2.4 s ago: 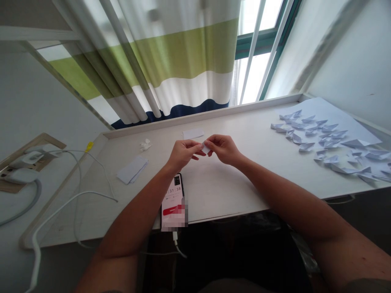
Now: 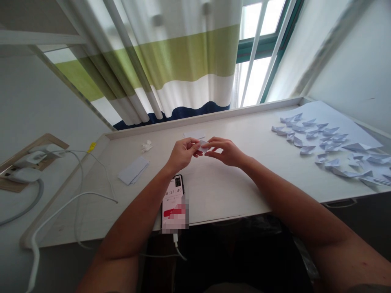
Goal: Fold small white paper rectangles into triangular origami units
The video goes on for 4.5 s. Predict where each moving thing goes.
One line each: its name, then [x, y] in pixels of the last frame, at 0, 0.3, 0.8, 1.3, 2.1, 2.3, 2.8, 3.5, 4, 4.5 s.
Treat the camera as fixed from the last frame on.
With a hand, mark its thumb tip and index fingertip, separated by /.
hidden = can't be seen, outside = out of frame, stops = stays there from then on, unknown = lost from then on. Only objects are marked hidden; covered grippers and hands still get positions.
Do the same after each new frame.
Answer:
small folded white origami piece: [203, 146] [203, 146] [207, 144] [205, 148] [206, 141] [206, 140] [207, 141] [204, 139] [204, 142] [203, 138]
left hand: [206, 143]/[202, 145] [205, 142]/[201, 144] [206, 144]/[205, 141] [207, 145]/[207, 146] [206, 141]/[205, 141] [206, 143]/[205, 140] [206, 145]/[203, 143] [206, 142]/[201, 136] [204, 142]/[201, 138] [204, 146]/[204, 140]
right hand: [205, 156]/[199, 148] [204, 155]/[200, 148] [207, 143]/[209, 146] [205, 145]/[206, 151] [209, 140]/[205, 141] [209, 141]/[206, 140] [209, 144]/[206, 141] [208, 142]/[207, 138] [207, 144]/[203, 142] [208, 143]/[203, 141]

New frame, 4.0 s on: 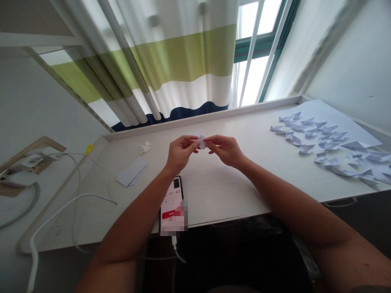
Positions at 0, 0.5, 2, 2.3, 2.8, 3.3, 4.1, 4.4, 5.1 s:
left hand: [202, 142]/[199, 139] [202, 147]/[202, 141] [208, 149]/[203, 151] [205, 145]/[197, 145] [208, 150]/[205, 148] [204, 144]/[203, 141] [207, 147]/[203, 143] [208, 148]/[205, 148] [203, 142]/[201, 143]
right hand: [205, 144]/[201, 142] [206, 144]/[201, 141] [202, 147]/[206, 152] [203, 147]/[203, 141] [203, 148]/[203, 145] [204, 147]/[199, 146] [203, 145]/[202, 145] [202, 147]/[203, 148] [206, 140]/[209, 143]

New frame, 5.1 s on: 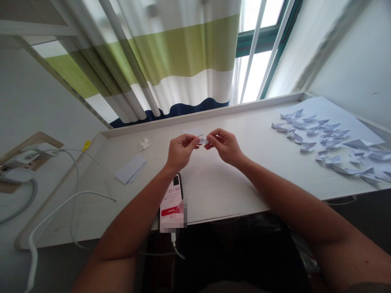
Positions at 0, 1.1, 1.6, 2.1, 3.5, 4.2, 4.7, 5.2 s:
left hand: [203, 139]/[200, 140] [208, 147]/[200, 147] [208, 149]/[202, 148] [207, 149]/[202, 147] stops
right hand: [206, 137]/[209, 140] [202, 146]/[206, 141] [202, 148]/[206, 144] [203, 148]/[207, 144] [204, 147]/[206, 143] [203, 148]/[206, 144] [204, 142]/[208, 144] [205, 142]/[206, 143]

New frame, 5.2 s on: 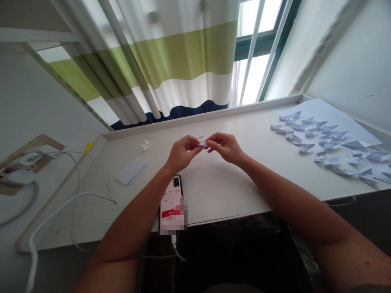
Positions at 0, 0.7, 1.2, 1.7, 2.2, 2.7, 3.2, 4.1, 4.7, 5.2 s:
small folded white origami piece: [204, 144] [205, 142] [208, 147] [206, 146] [206, 144] [207, 149] [238, 150] [280, 119] [274, 121] [269, 123]
left hand: [205, 149]/[201, 145] [207, 148]/[203, 140] [210, 148]/[206, 152] [208, 147]/[205, 151] [207, 146]/[207, 146] [209, 151]/[208, 152] [238, 154]/[237, 153] [276, 121]/[275, 121] [237, 120]/[236, 121] [158, 160]/[162, 158]
right hand: [205, 144]/[206, 144] [205, 148]/[208, 139] [203, 149]/[203, 150] [209, 137]/[205, 144] [203, 144]/[203, 145] [203, 149]/[203, 150] [234, 154]/[234, 149] [280, 121]/[284, 119] [244, 121]/[238, 119] [179, 146]/[184, 143]

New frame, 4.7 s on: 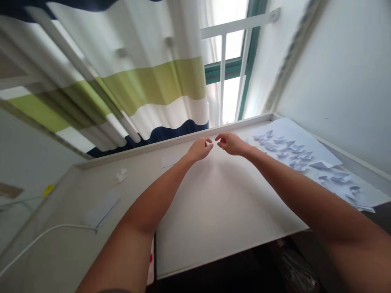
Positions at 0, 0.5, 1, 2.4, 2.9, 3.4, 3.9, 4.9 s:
thin stack of white paper rectangles: [171, 160] [171, 163] [204, 174] [144, 175] [139, 182] [132, 189] stops
single white paper rectangle: hidden hidden hidden hidden [145, 175] [144, 164] [186, 174] [177, 186]
left hand: [212, 145]/[212, 145] [131, 194]/[137, 190] [203, 176]/[208, 172] [147, 171]/[150, 174] [144, 175]/[141, 184] [123, 161]/[130, 172] [180, 174]/[180, 175] [173, 188]/[165, 181]
right hand: [219, 145]/[214, 142] [156, 175]/[162, 169] [211, 180]/[206, 178] [153, 182]/[149, 169] [152, 182]/[150, 176] [160, 168]/[160, 153] [183, 173]/[185, 169] [175, 188]/[180, 177]

